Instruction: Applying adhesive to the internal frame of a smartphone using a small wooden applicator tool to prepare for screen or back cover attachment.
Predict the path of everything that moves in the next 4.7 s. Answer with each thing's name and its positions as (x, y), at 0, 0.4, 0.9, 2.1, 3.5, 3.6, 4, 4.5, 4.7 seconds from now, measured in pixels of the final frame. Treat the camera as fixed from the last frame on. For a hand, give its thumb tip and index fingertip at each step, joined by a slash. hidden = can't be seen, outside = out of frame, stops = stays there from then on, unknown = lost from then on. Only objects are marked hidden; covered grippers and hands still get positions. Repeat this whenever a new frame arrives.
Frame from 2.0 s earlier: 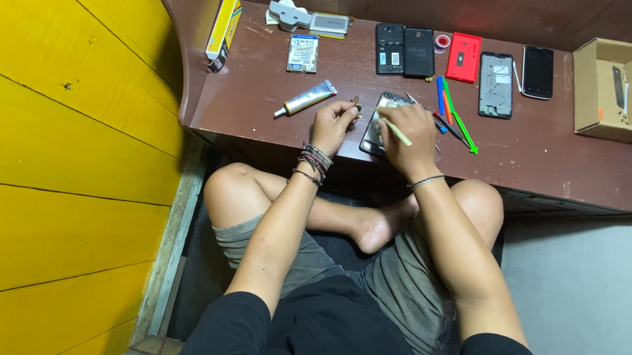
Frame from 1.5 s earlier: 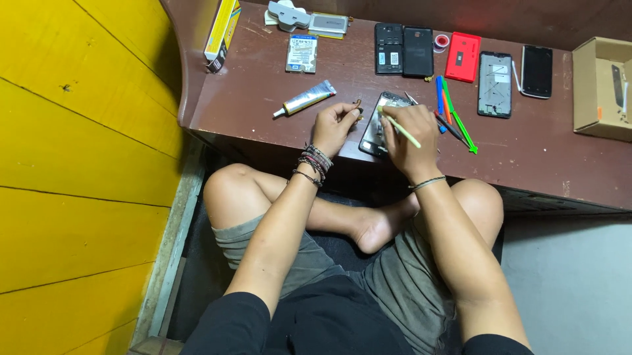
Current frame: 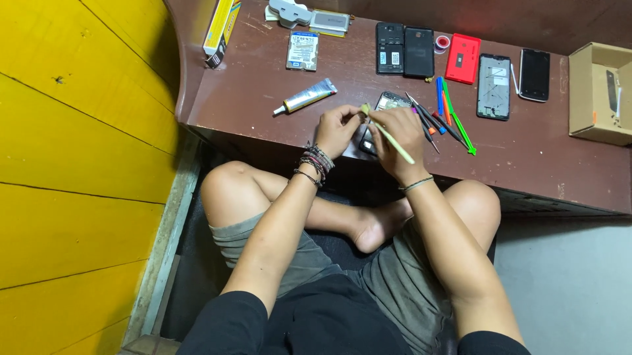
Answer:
pale wooden brush: (388, 135) (463, 117) (465, 123) (359, 102) (358, 98) (356, 97) (367, 92) (432, 114) (449, 140)
small flex cable component: (360, 113) (360, 104) (341, 114) hidden hidden hidden (339, 121) stops
left hand: (360, 118)/(364, 114) (359, 112)/(362, 105) (340, 116)/(343, 114) (328, 133)/(332, 123) (331, 134)/(332, 125) (331, 134)/(334, 124) (330, 134)/(334, 122) (330, 133)/(335, 118) (331, 133)/(338, 111)
right hand: (368, 122)/(367, 113) (442, 105)/(439, 99) (450, 109)/(438, 105) (342, 106)/(344, 105) (336, 111)/(337, 105) (340, 110)/(340, 103) (346, 103)/(347, 98) (402, 114)/(401, 106) (425, 134)/(425, 129)

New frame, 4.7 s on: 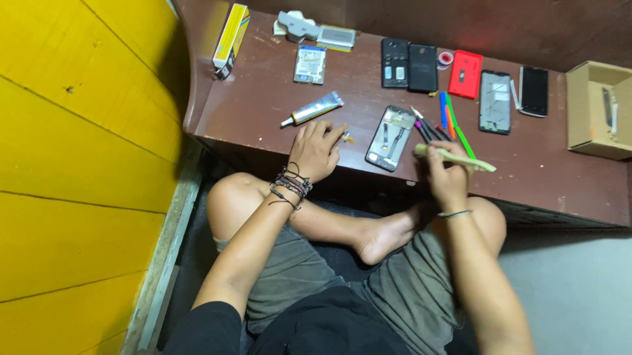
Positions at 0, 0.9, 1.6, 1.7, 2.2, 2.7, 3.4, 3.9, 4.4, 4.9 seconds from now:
pale wooden brush: (454, 158) (445, 168) (454, 167) (457, 168) (432, 171) (432, 157) (429, 119) (457, 134) (403, 139) (418, 148)
small flex cable component: (347, 136) (345, 151) (331, 149) (337, 146) (398, 145) (409, 160) (404, 133) stops
left hand: (338, 149)/(345, 127) (344, 168)/(341, 150) (328, 153)/(328, 153) (335, 152)/(335, 150) (395, 150)/(382, 141) (406, 168)/(407, 152) (405, 173)/(393, 125) (407, 177)/(392, 127) (395, 172)/(382, 118) (394, 169)/(381, 117)
right hand: (431, 152)/(430, 147) (423, 154)/(425, 151) (430, 157)/(430, 154) (436, 155)/(432, 155) (415, 164)/(410, 162) (409, 166)/(408, 167) (409, 130)/(408, 134) (436, 140)/(420, 142) (387, 136)/(390, 133) (396, 148)/(396, 149)

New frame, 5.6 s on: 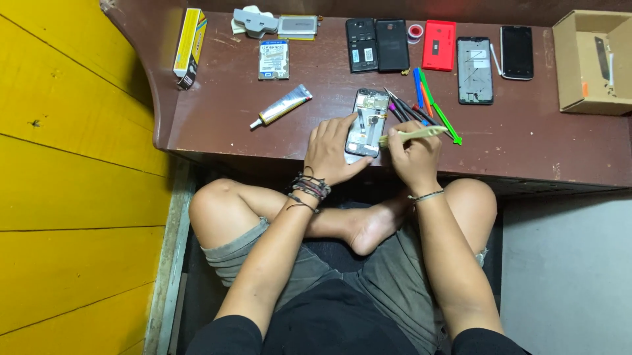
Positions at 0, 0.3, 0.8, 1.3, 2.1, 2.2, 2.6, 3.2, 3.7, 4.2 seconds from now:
pale wooden brush: (413, 134) (411, 136) (404, 144) (418, 140) (423, 136) (430, 138) (404, 150) (404, 144) (393, 98) (380, 69)
left hand: (371, 162)/(355, 114) (364, 159)/(354, 136) (361, 156)/(352, 142) (356, 155)/(352, 142) (356, 155)/(353, 136) stops
right hand: (392, 132)/(392, 135) (392, 134)/(391, 136) (381, 138)/(381, 139) (396, 132)/(395, 135) (404, 132)/(404, 137) (411, 132)/(410, 135) (385, 135)/(382, 140) (384, 137)/(384, 142) (370, 98)/(373, 94) (365, 77)/(370, 73)

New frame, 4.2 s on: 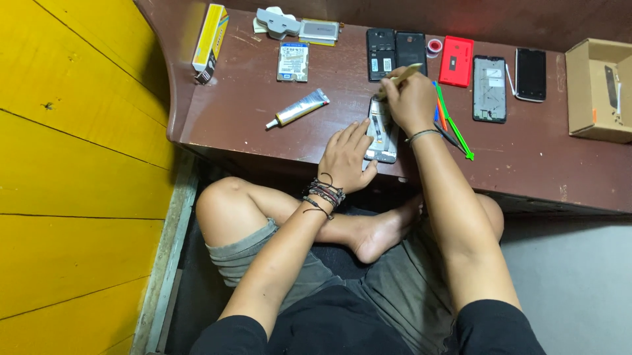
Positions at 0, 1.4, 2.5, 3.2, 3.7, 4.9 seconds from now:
pale wooden brush: (400, 79) (426, 87) (400, 102) (424, 152) (418, 159) (415, 158)
right hand: (384, 86)/(389, 81) (405, 93)/(405, 90) (381, 104)/(379, 104) (407, 150)/(405, 147) (402, 156)/(402, 155) (402, 152)/(403, 153)

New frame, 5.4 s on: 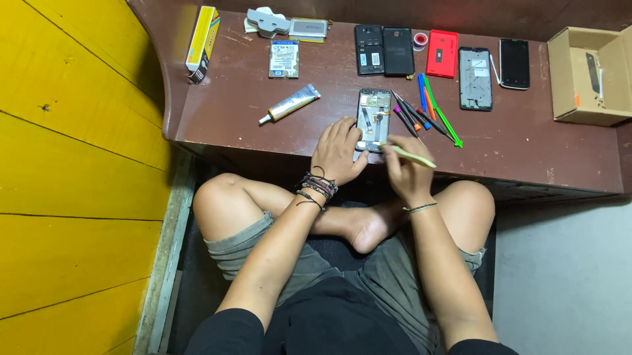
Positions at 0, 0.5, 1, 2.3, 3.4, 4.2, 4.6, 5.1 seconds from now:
pale wooden brush: (405, 155) (418, 145) (418, 90) (412, 137) (514, 115) (572, 119) (568, 124) (575, 124)
open smartphone frame with ribbon cables: (372, 120) (372, 120) (372, 120) (371, 135) (477, 106) (540, 118) (536, 124) (542, 123)
small flex cable component: (380, 116) (380, 116) (380, 116) (380, 116) hidden (555, 111) (550, 118) (554, 116)
left hand: (367, 153)/(357, 139) (368, 154)/(358, 139) (368, 153)/(358, 139) (376, 171)/(353, 155) (437, 144)/(424, 96) (417, 121)/(408, 95) stops
right hand: (384, 146)/(388, 140) (400, 136)/(400, 137) (403, 86)/(400, 87) (402, 145)/(393, 152) (491, 125)/(490, 127) (555, 132)/(548, 134) (551, 138)/(545, 138) (555, 136)/(550, 136)

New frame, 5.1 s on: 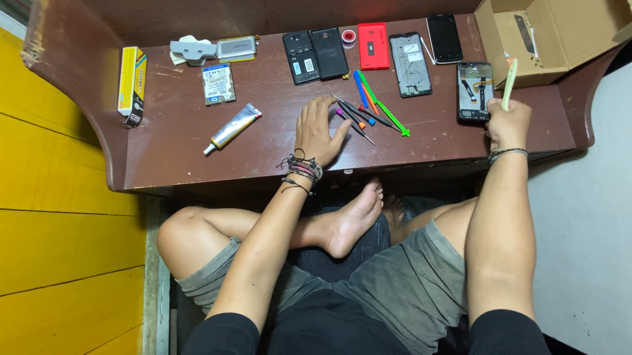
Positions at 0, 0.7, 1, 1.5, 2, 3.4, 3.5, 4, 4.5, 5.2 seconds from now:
pale wooden brush: (509, 86) (523, 86) (521, 82) (405, 23) (343, 25) (358, 132) (362, 137) (372, 145) (370, 142) (351, 120)
small white roll with red core: (349, 37) (349, 37) (349, 37) (349, 37) (347, 33) (341, 161) (345, 168) (342, 171) (347, 174) (319, 161)
left hand: (349, 121)/(334, 98) (349, 121)/(334, 99) (348, 121)/(333, 99) (343, 116)/(329, 96) (329, 105)/(318, 91) (343, 166)/(336, 149) (348, 173)/(337, 156) (338, 172)/(338, 167) (352, 185)/(341, 171) (338, 171)/(321, 166)
right hand: (493, 102)/(490, 102) (509, 102)/(500, 103) (509, 99)/(497, 106) (402, 46)/(406, 42) (354, 41)/(356, 29) (352, 155)/(339, 153) (354, 163)/(340, 158) (353, 185)/(338, 148) (356, 182)/(340, 160) (338, 151)/(327, 147)

